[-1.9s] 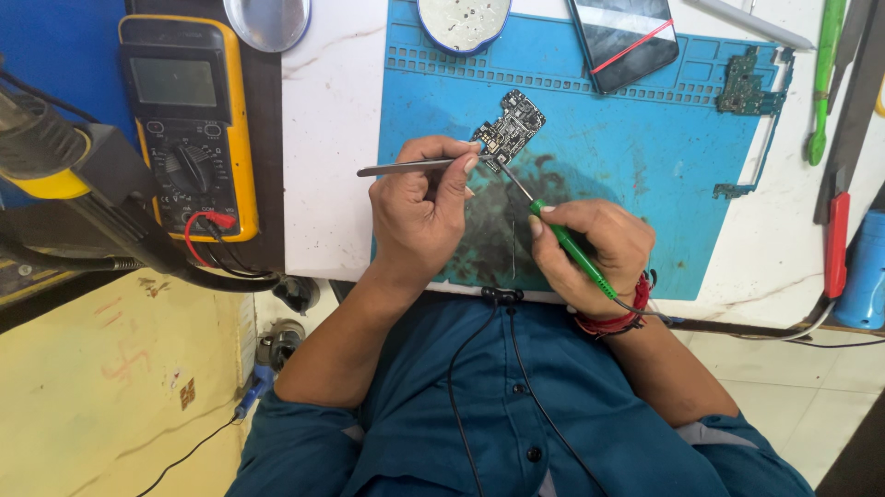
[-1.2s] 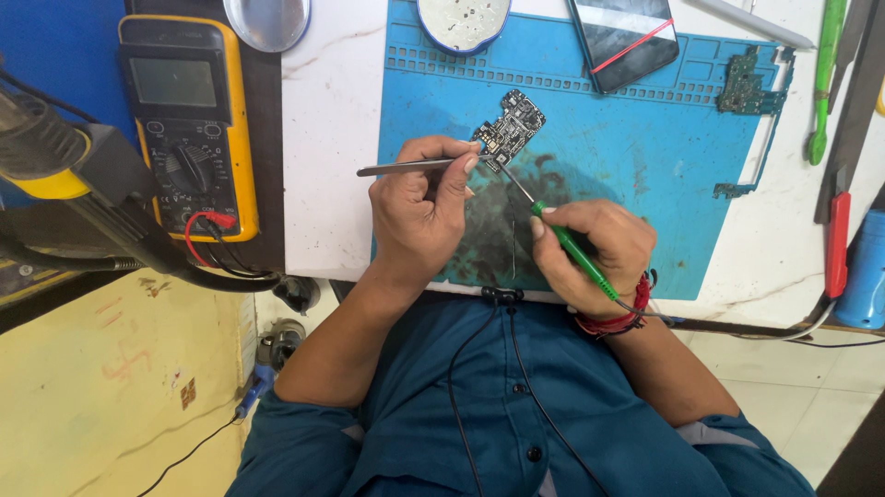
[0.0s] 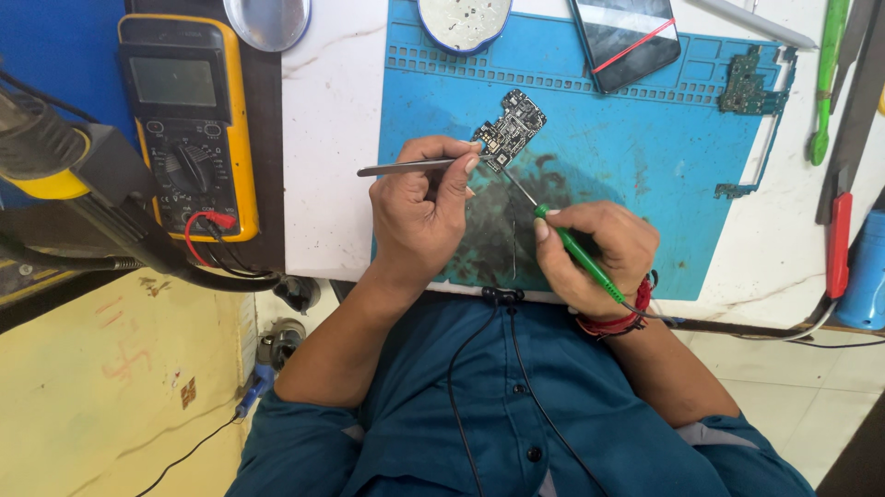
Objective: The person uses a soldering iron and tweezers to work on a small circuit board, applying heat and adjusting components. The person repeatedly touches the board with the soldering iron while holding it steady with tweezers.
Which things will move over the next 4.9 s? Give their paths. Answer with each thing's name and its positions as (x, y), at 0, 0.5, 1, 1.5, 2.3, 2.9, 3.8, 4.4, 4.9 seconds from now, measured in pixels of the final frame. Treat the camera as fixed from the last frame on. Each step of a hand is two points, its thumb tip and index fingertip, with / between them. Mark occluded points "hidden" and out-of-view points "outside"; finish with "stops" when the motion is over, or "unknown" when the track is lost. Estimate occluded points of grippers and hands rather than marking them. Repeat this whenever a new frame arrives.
green soldering iron: (563, 233) (564, 232) (564, 232) (566, 228) (563, 232) (564, 227) (572, 225) (561, 185) (608, 161)
right hand: (545, 220)/(557, 216) (548, 217)/(558, 213) (545, 217)/(556, 213) (547, 216)/(558, 211) (545, 219)/(555, 214) (542, 216)/(554, 210) (556, 212)/(569, 204) (541, 203)/(542, 163) (589, 176)/(604, 110)

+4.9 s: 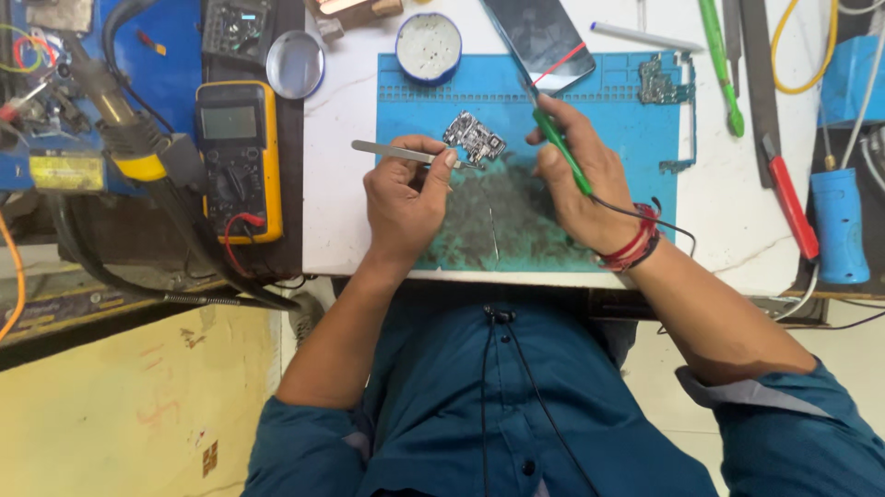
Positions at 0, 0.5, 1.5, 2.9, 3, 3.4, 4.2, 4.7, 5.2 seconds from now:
green soldering iron: (556, 141) (573, 167) (573, 178) stops
metal tweezers: (409, 155) (462, 56) (471, 56) stops
small black circuit board: (474, 139) (492, 126) stops
left hand: (453, 147)/(447, 146) (489, 70)/(484, 69) (500, 85)/(493, 87) stops
right hand: (543, 151)/(546, 107) (560, 159)/(569, 152) (556, 166)/(568, 166) stops

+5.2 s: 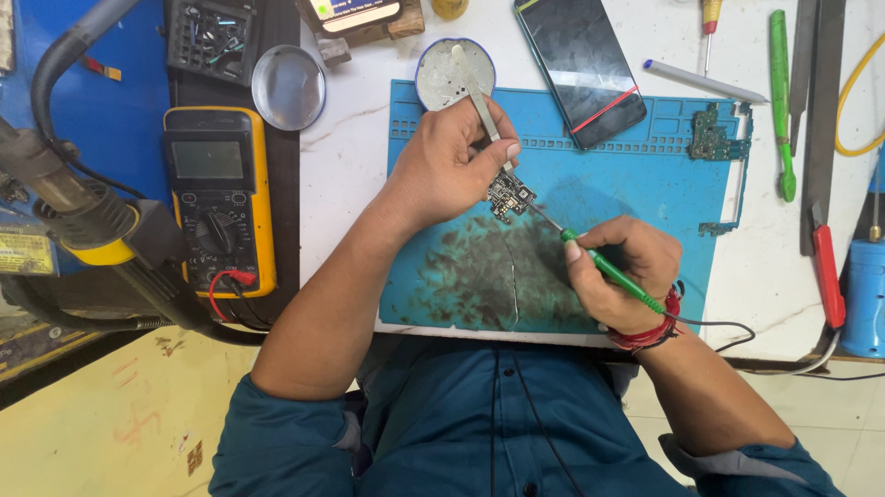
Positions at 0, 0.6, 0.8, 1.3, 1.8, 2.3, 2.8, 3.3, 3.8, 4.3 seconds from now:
green soldering iron: (593, 255) (595, 252) (594, 254) (594, 250) (594, 251) (591, 253) (588, 254) (594, 245) (604, 233) (574, 250)
right hand: (578, 240)/(588, 242) (577, 237)/(590, 239) (577, 238)/(588, 241) (576, 238)/(588, 238) (575, 237)/(588, 238) (573, 237)/(585, 238) (572, 238)/(584, 237) (576, 232)/(588, 232) (590, 222)/(603, 216) (550, 260)/(549, 237)

